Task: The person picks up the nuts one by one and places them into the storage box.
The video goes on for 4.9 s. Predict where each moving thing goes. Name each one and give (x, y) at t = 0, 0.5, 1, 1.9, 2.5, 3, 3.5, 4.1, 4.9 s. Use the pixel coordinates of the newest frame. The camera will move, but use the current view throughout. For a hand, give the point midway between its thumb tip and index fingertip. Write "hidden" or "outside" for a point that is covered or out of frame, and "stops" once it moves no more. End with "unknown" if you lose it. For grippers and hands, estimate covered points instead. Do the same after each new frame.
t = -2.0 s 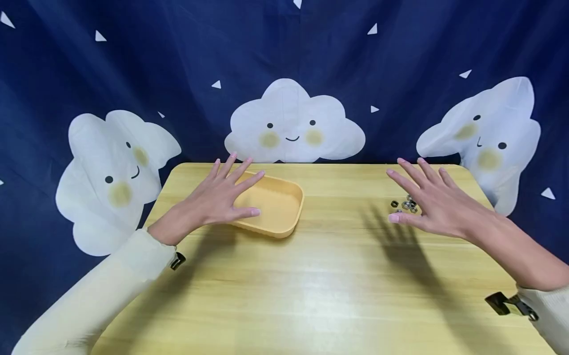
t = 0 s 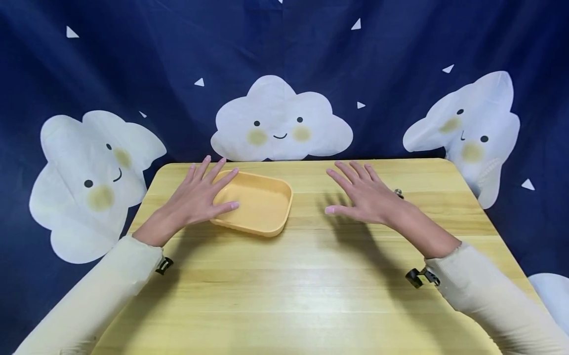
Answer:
right hand: (326, 189) (312, 193) (302, 195) (289, 200) (285, 203) (284, 206) (287, 211) stops

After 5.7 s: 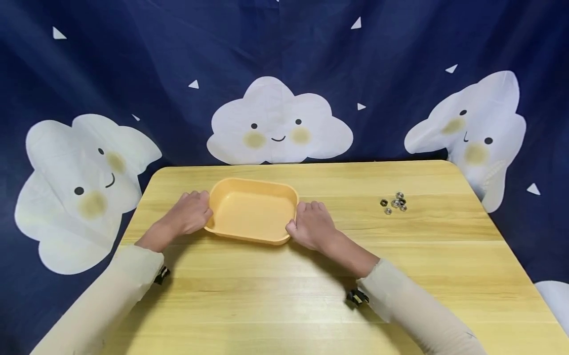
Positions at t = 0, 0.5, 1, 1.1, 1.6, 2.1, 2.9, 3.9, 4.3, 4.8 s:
orange plastic storage box: (252, 211) (262, 215) (270, 219) (272, 219) (283, 221) (293, 221) (302, 222) stops
left hand: (204, 209) (214, 216) (221, 223) (223, 224) (236, 227) (244, 227) (253, 228) stops
right hand: (296, 220) (309, 223) (318, 225) (319, 225) (331, 225) (339, 225) (349, 224) stops

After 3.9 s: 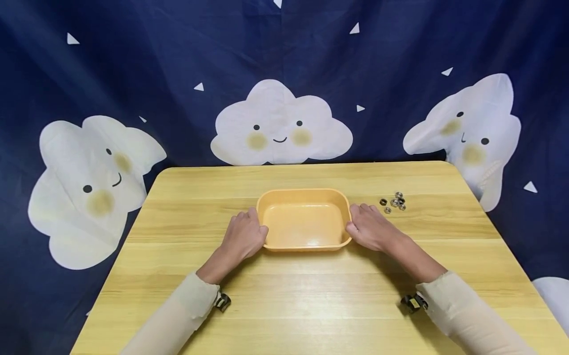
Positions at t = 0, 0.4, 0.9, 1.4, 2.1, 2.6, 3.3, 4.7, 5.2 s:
right hand: (350, 222) (350, 221) (350, 221) (350, 220) (354, 217) (365, 210) (386, 212) stops

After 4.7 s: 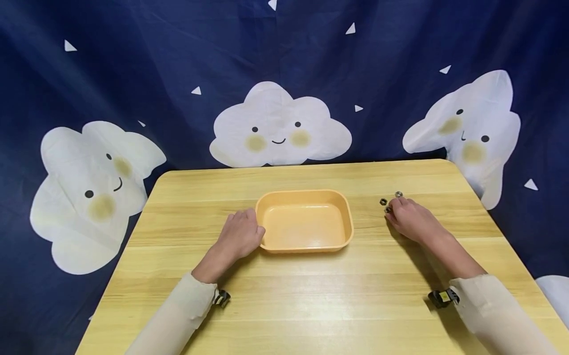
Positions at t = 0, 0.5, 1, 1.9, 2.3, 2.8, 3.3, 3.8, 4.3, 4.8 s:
silver metal nut: (388, 209) (387, 209) (386, 208) (383, 207) (376, 204) (369, 201) (358, 196) (344, 196) (326, 200) (320, 206)
right hand: (391, 213) (390, 210) (390, 211) (388, 210) (381, 204) (372, 200) (359, 195) (344, 195) (327, 201) (323, 206)

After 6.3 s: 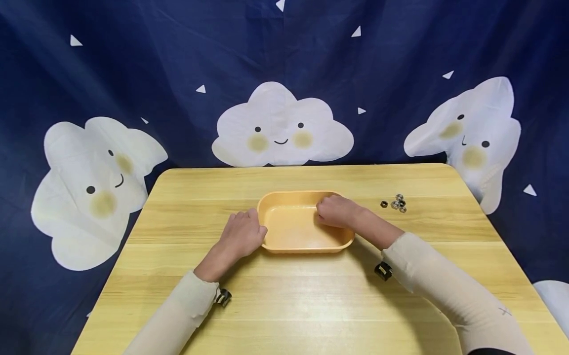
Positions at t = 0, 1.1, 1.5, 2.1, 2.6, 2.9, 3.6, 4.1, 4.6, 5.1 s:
right hand: (322, 216) (325, 212) (327, 207) (339, 198) (346, 197) (351, 195) (364, 196) (370, 198) (374, 200) (379, 202)

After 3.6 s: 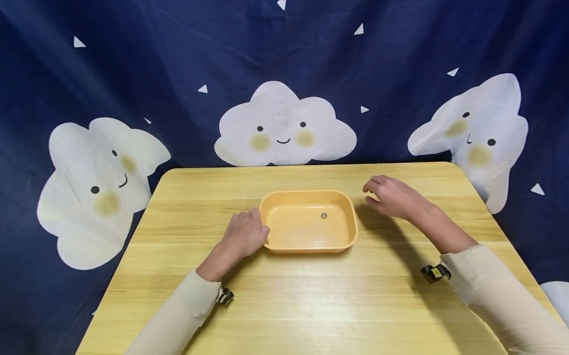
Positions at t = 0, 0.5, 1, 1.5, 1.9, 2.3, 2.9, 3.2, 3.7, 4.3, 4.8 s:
black metal nut: (387, 203) (387, 203) (387, 203) (387, 203) (386, 202) (386, 202) (386, 202) (386, 203) (385, 203) (380, 200) (375, 197)
right hand: (367, 196) (373, 198) (377, 200) (382, 202) (384, 204) (384, 205) (385, 205) (389, 206) (386, 207) (380, 198) (375, 196)

